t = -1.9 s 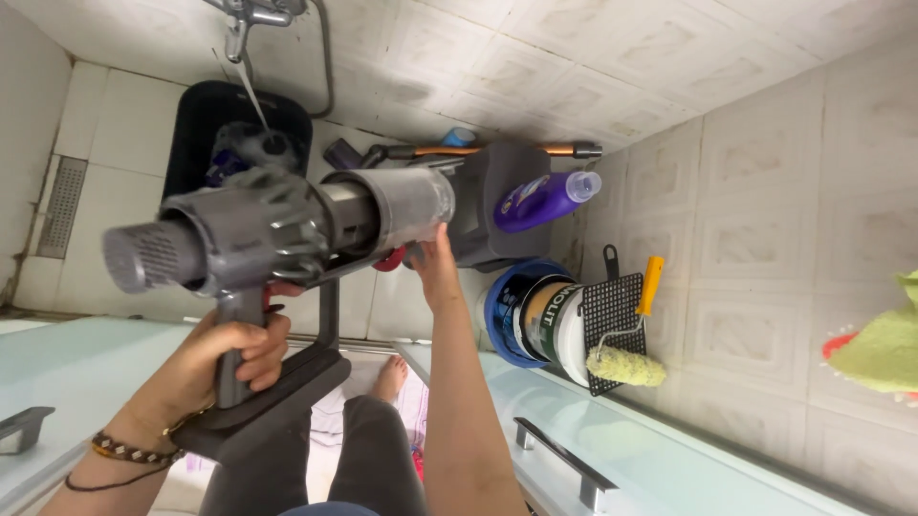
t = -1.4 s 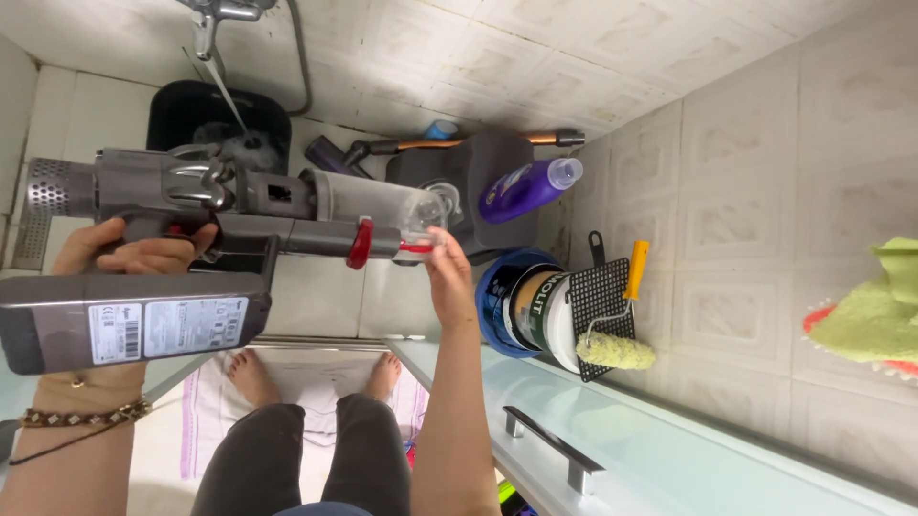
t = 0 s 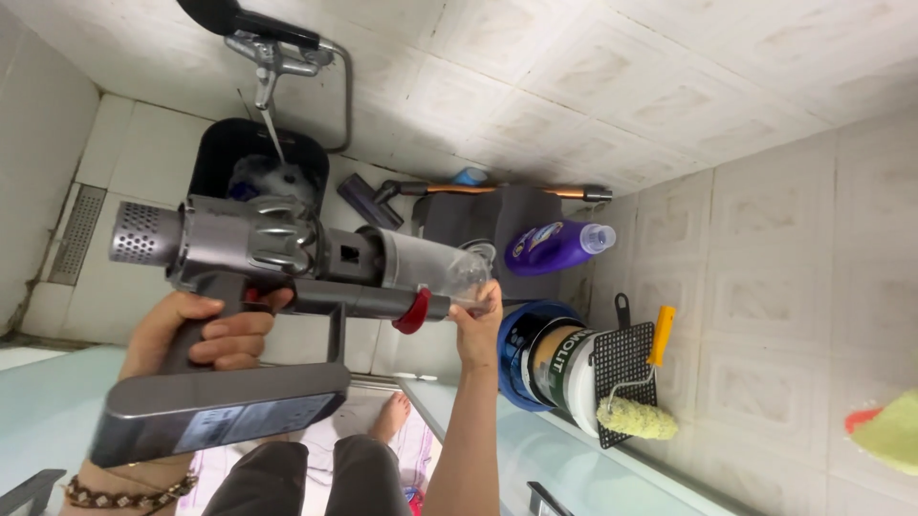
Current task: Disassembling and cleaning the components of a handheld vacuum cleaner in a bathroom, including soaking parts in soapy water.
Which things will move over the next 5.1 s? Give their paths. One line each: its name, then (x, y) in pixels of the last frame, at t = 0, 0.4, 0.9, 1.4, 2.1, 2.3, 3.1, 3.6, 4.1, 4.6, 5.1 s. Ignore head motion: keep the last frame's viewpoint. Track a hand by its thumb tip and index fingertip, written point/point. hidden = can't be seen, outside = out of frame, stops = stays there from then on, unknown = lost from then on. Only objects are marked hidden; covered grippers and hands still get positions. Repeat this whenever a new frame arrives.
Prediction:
grey handheld vacuum body: (258, 251) (173, 194) (130, 250) (160, 244) (267, 285) (276, 293) (352, 438) outside outside outside outside
clear dust bin with red latch: (427, 275) (449, 289) (298, 275) hidden hidden hidden (258, 264) (258, 264) hidden hidden hidden
left hand: (211, 303)/(279, 291) (176, 284)/(221, 259) (180, 315)/(189, 286) (193, 322)/(218, 285) (219, 377)/(290, 343) (233, 384)/(299, 354) outside/(329, 488) outside outside outside outside
right hand: (449, 308)/(478, 301) (476, 308)/(496, 315) (310, 268)/(323, 259) (340, 244)/(352, 230) (474, 312)/(459, 296) (470, 320)/(457, 305) (390, 461)/(403, 437) outside outside outside outside

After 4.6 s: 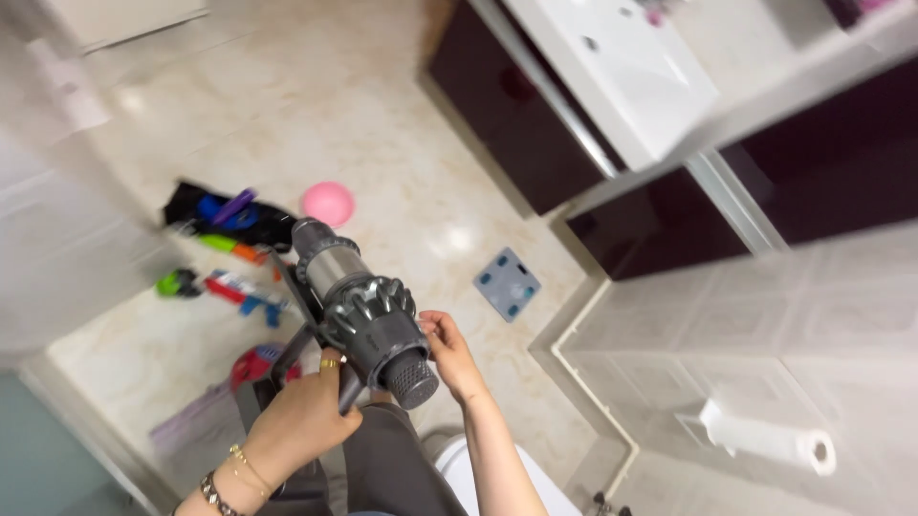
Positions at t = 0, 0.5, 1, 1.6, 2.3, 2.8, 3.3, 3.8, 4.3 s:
grey handheld vacuum body: (361, 318) (558, 167) (611, 73) (614, 48) (591, 25) (596, 41) (586, 52) (594, 32) (594, 32)
left hand: (352, 406)/(334, 352) (532, 224)/(524, 186) (588, 114)/(584, 81) (604, 86)/(597, 58) (577, 57)/(574, 37) (577, 93)/(574, 65) (584, 92)/(577, 69) (568, 27)/(549, 8) (450, 86)/(416, 75)
right hand: (425, 329)/(420, 318) (585, 232)/(582, 223) (640, 155)/(637, 152) (654, 84)/(649, 90) (617, 18)/(589, 43) (626, 54)/(631, 63) (643, 43)/(629, 52) outside outside

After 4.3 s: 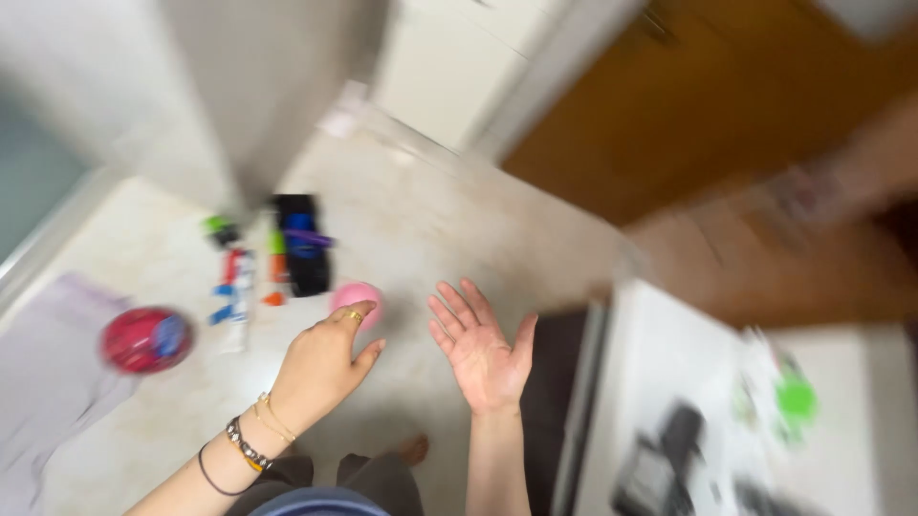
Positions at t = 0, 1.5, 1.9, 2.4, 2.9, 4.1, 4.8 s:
left hand: (379, 347)/(369, 307) outside outside outside outside outside outside
right hand: (533, 318)/(462, 284) outside outside outside outside outside outside

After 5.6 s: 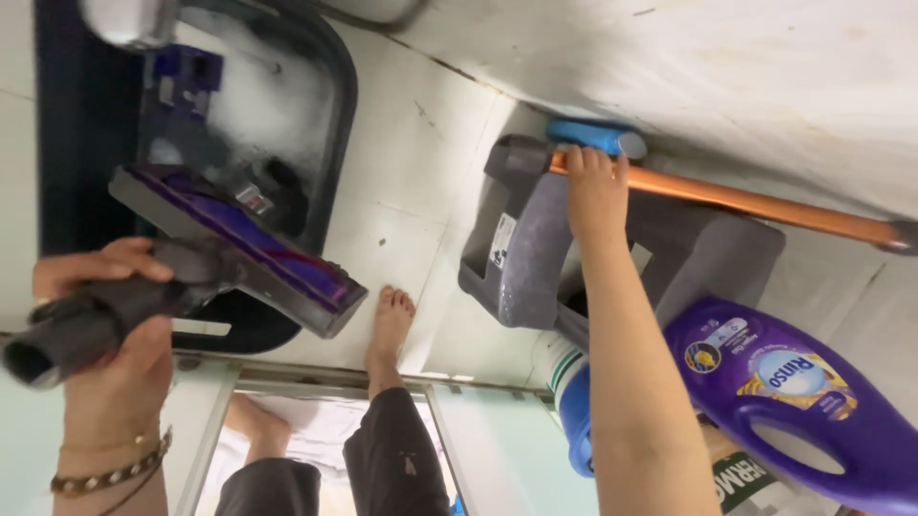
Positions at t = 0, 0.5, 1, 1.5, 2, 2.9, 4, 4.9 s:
copper vacuum wand: (724, 196) (551, 177) stops
vacuum floor head with purple roller: (229, 255) (302, 321) (346, 386) outside outside hidden outside outside
left hand: (184, 306)/(129, 279) (51, 445)/(54, 379) outside/(47, 361) unknown
right hand: (575, 175)/(577, 152) (420, 260)/(381, 263) (385, 401)/(348, 379) outside unknown

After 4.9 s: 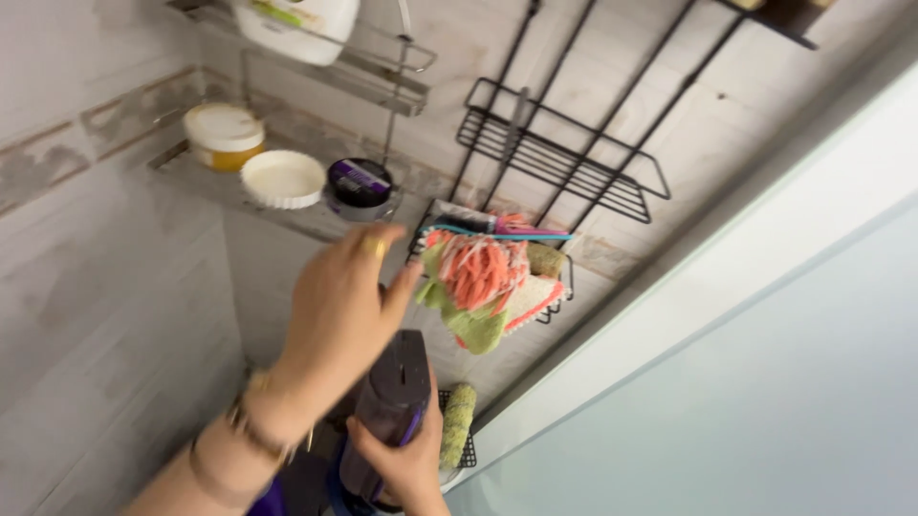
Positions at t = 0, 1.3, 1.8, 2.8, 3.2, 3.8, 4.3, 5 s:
vacuum floor head with purple roller: (390, 409) outside outside outside outside outside outside outside
thin metal nail file: (515, 125) outside outside outside outside hidden hidden hidden
left hand: (417, 264)/(397, 232) outside outside outside outside outside outside outside
right hand: (350, 424)/(404, 351) outside outside outside outside outside outside outside

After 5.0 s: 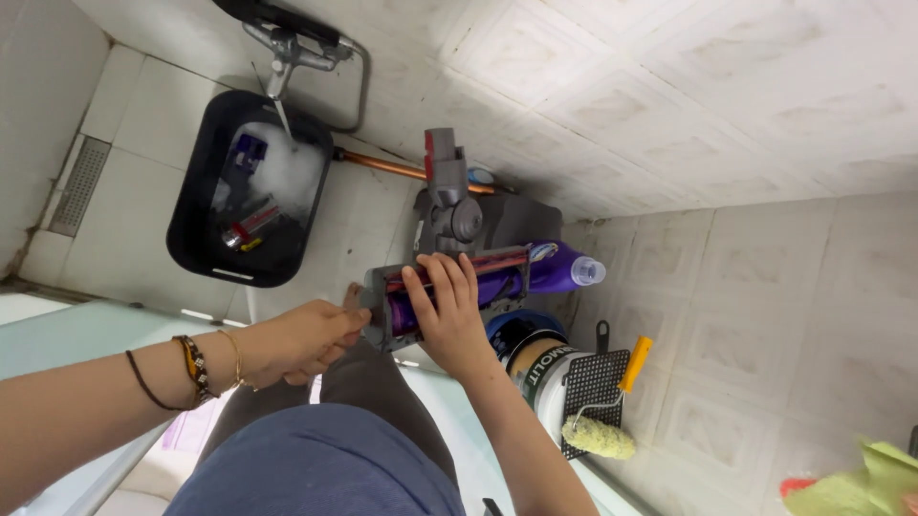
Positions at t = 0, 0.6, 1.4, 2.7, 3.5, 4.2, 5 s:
vacuum floor head with purple roller: (448, 291) (477, 289) (450, 299) (654, 315) (727, 404) (706, 367) outside
thin metal nail file: hidden hidden hidden (869, 243) outside outside hidden
left hand: (368, 312)/(343, 346) (397, 312)/(368, 342) (368, 328)/(350, 344) (844, 264)/(863, 243) outside (875, 335)/outside outside
right hand: (418, 307)/(407, 268) (450, 305)/(440, 272) (424, 316)/(411, 270) (624, 304)/(711, 281) (710, 379)/(777, 408) (684, 347)/(761, 365) outside

